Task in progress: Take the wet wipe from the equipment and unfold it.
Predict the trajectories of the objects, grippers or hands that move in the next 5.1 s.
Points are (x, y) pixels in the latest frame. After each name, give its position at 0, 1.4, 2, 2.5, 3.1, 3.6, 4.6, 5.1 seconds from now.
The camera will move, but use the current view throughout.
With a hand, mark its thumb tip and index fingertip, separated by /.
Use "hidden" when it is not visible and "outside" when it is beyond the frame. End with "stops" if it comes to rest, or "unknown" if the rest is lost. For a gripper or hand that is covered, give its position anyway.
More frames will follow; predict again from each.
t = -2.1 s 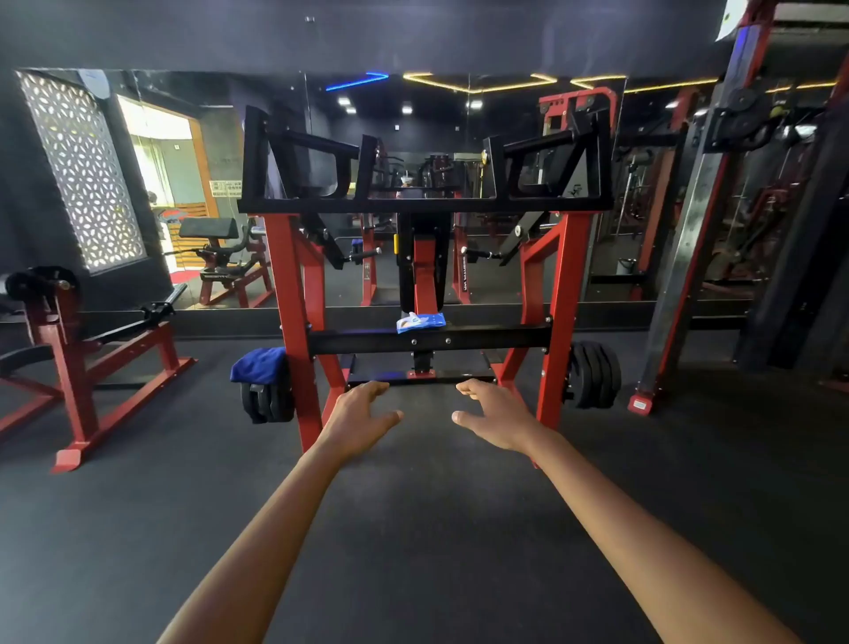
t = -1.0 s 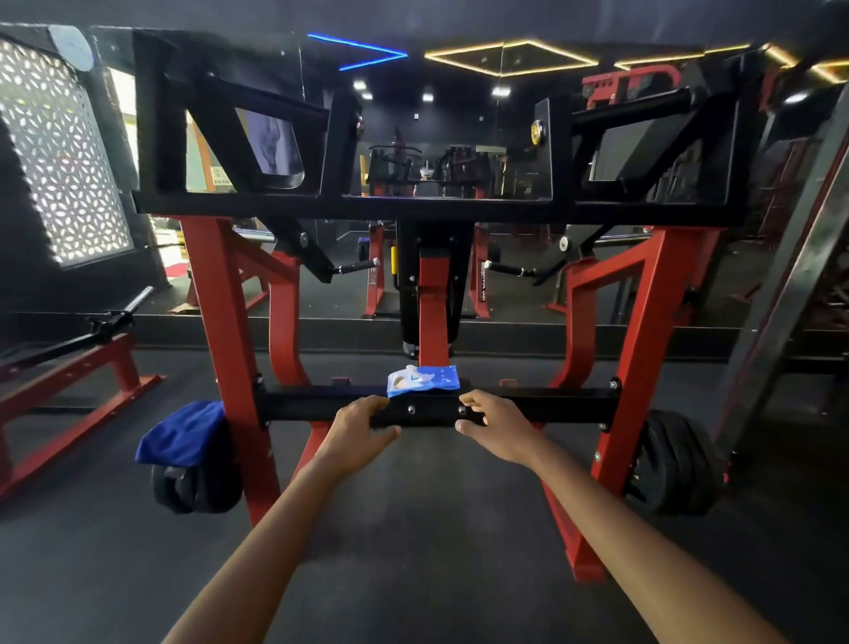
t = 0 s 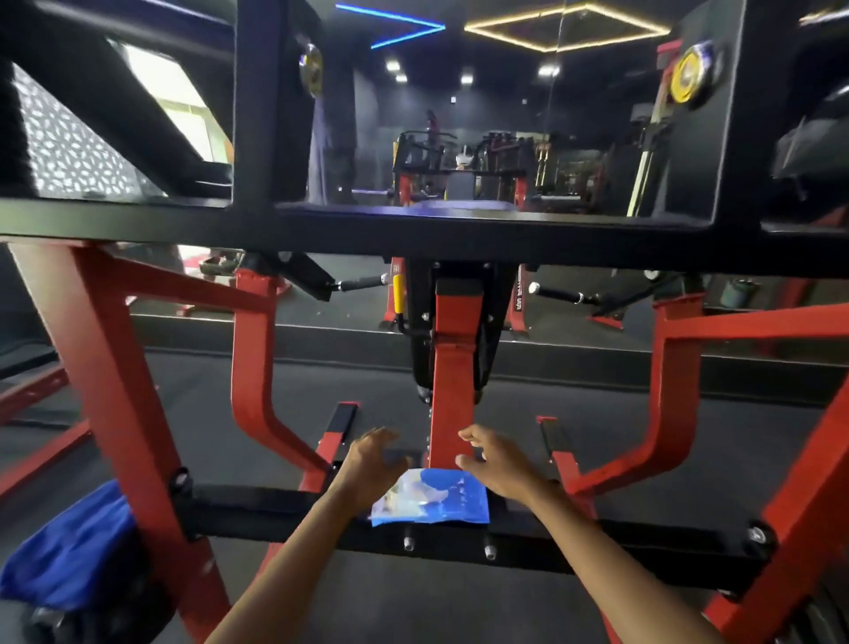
white wet wipe: (423, 491) (448, 471) (469, 436) (286, 455) outside outside outside (12, 261)
left hand: (403, 465)/(402, 438) (419, 502)/(413, 472) (404, 484)/(396, 460) (206, 510)/(185, 494) outside outside outside outside
right hand: (458, 455)/(460, 434) (482, 458)/(478, 458) (471, 414)/(469, 416) (283, 423)/(285, 425) outside outside outside (20, 244)/(19, 246)

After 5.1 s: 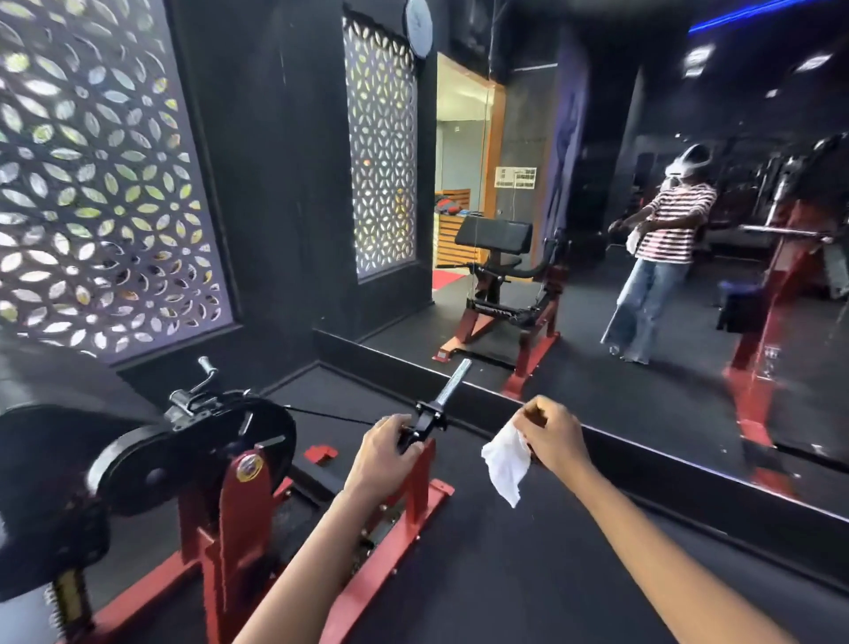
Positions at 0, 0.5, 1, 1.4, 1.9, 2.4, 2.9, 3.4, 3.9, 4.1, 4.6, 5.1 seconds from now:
white wet wipe: (507, 462) (505, 348) (506, 304) (485, 283) (432, 267) (375, 275) (376, 289) (333, 288) (282, 292) (266, 292) (242, 292) (232, 288)
left hand: (422, 442)/(411, 422) (449, 330)/(441, 322) (463, 301)/(456, 297) (450, 284)/(442, 280) (401, 271)/(391, 269) (373, 273)/(361, 273) (371, 287)/(372, 286) (326, 276)/(324, 287) (272, 292)/(269, 291) (260, 299)/(258, 294) (245, 300)/(239, 295) (230, 292)/(227, 289)
right hand: (520, 416)/(521, 423) (513, 320)/(512, 321) (508, 290)/(508, 291) (481, 272)/(483, 271) (421, 258)/(423, 258) (366, 270)/(367, 269) (360, 280)/(362, 279) (314, 272)/(313, 279) (276, 279)/(262, 284) (261, 279)/(247, 280) (240, 286)/(234, 288) (226, 281)/(222, 280)

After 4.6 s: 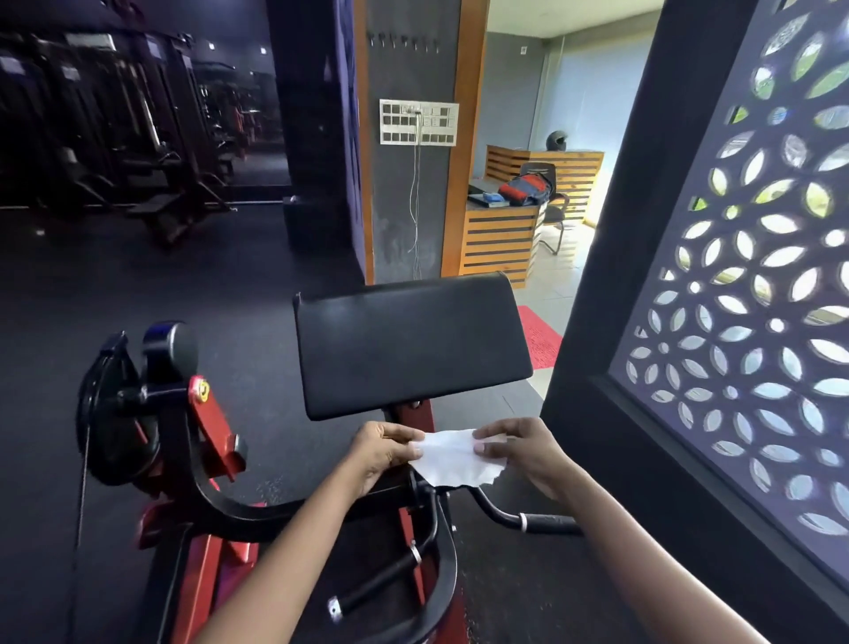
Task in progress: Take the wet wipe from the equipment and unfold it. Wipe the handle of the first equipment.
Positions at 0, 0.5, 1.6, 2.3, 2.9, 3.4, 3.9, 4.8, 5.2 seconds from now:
white wet wipe: (455, 458) (482, 443) (495, 418) (498, 415) (518, 401) (520, 413) (518, 409) (511, 403) (505, 412)
left hand: (419, 460)/(423, 443) (448, 431)/(440, 419) (455, 386)/(449, 382) (472, 419)/(475, 384) (486, 391)/(487, 400) (518, 418)/(501, 415) (493, 396)/(500, 387) (508, 403)/(512, 398) (501, 398)/(493, 398)
right hand: (474, 453)/(475, 443) (507, 430)/(506, 419) (525, 389)/(521, 383) (522, 427)/(516, 396) (543, 380)/(540, 392) (516, 416)/(532, 400) (530, 391)/(534, 367) (523, 381)/(522, 370) (519, 405)/(515, 398)

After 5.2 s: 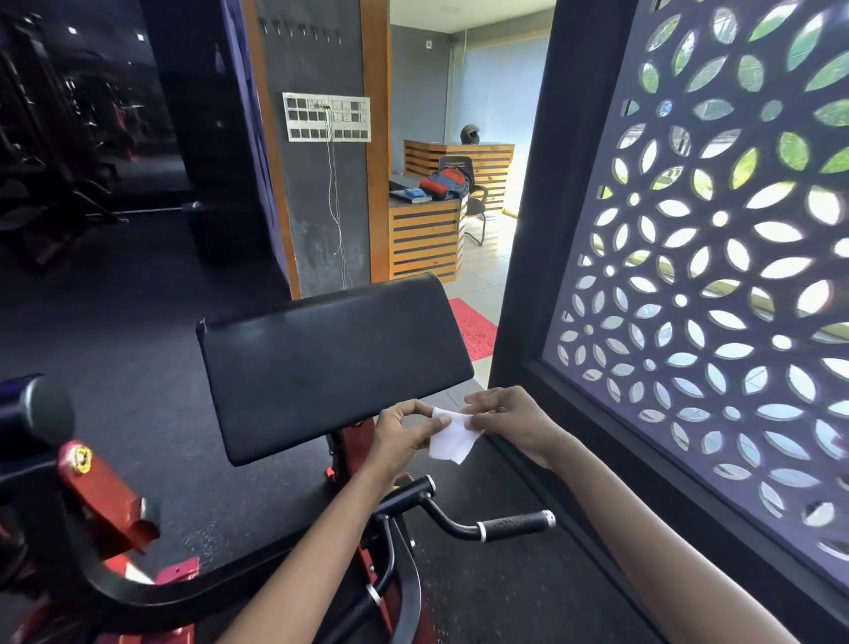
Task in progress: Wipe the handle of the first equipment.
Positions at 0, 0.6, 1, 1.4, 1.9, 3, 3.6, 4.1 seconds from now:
white wet wipe: (452, 436) (489, 494) (494, 515) (544, 514) (490, 518) (495, 516) (501, 541) (540, 536)
left hand: (446, 421)/(438, 422) (462, 494)/(453, 485) (466, 518)/(445, 495) (465, 520)/(449, 495) (470, 520)/(456, 497) (484, 532)/(479, 506) stops
right hand: (467, 426)/(461, 418) (490, 491)/(497, 490) (498, 529)/(493, 518) (559, 549)/(540, 515) (498, 533)/(487, 518) (506, 539)/(487, 517) (507, 542)/(507, 535) (545, 530)/(541, 524)

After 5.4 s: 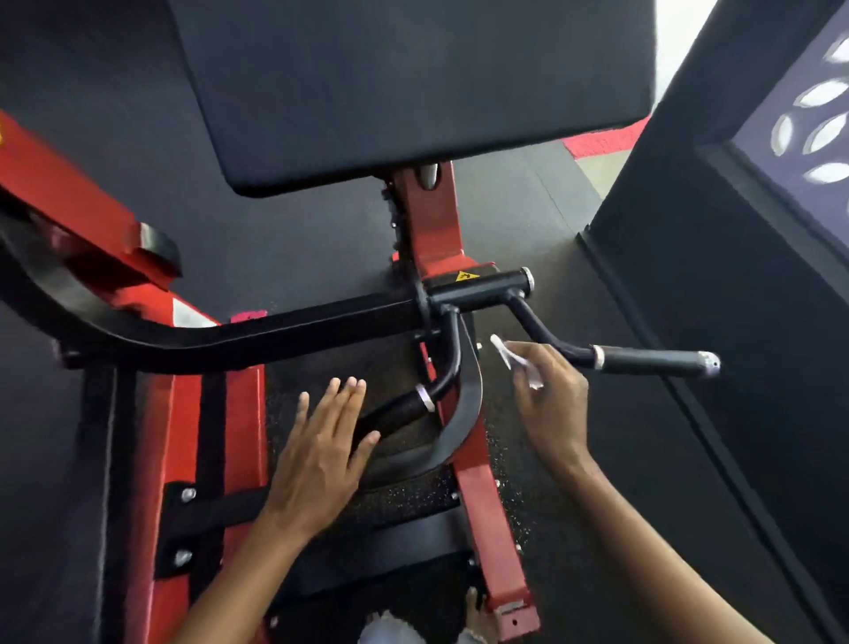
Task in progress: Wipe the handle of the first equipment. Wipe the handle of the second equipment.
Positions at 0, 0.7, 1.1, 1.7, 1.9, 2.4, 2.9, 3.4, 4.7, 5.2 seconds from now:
white wet wipe: (516, 361) (343, 427) (381, 407) (303, 454) (306, 451) (314, 444) (369, 422) (332, 451) (255, 451) hidden
left hand: (375, 431)/(357, 383) (310, 471)/(304, 436) (309, 470)/(300, 441) (309, 470)/(294, 443) (308, 472)/(294, 441) (310, 473)/(298, 441) (313, 469)/(303, 437) (312, 471)/(303, 441) (142, 467)/(122, 423) unknown
right hand: (522, 362)/(507, 349) (371, 451)/(345, 427) (385, 457)/(359, 419) (311, 456)/(316, 439) (365, 408)/(388, 413) (335, 455)/(318, 440) (375, 434)/(373, 418) (342, 469)/(332, 462) (259, 430)/(251, 421) unknown

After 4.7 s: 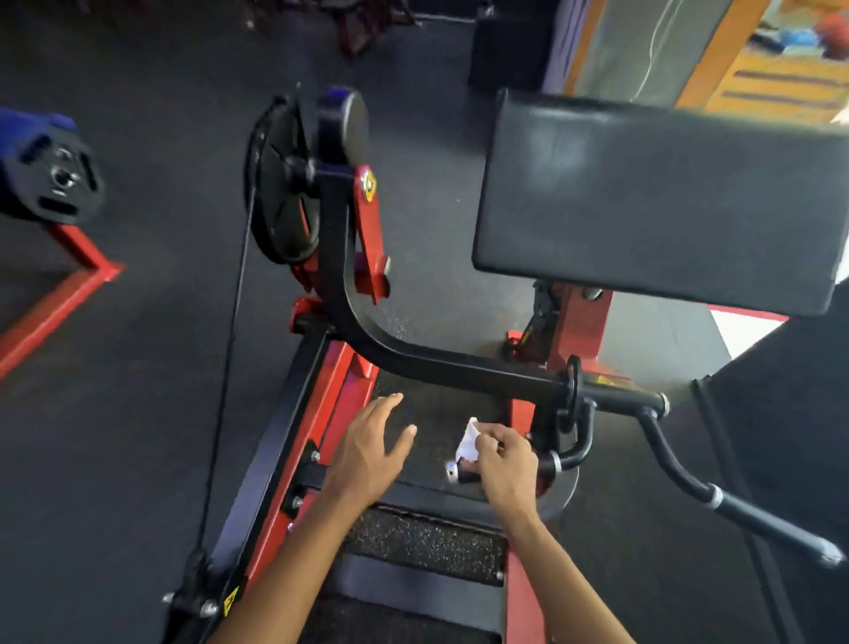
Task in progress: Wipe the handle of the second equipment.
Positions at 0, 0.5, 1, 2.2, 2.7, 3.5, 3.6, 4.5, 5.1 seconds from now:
white wet wipe: (468, 442) (241, 399) outside hidden hidden outside outside outside outside
left hand: (410, 421)/(396, 389) (89, 459)/(52, 406) outside unknown
right hand: (478, 430)/(469, 422) (218, 364)/(272, 393) outside unknown

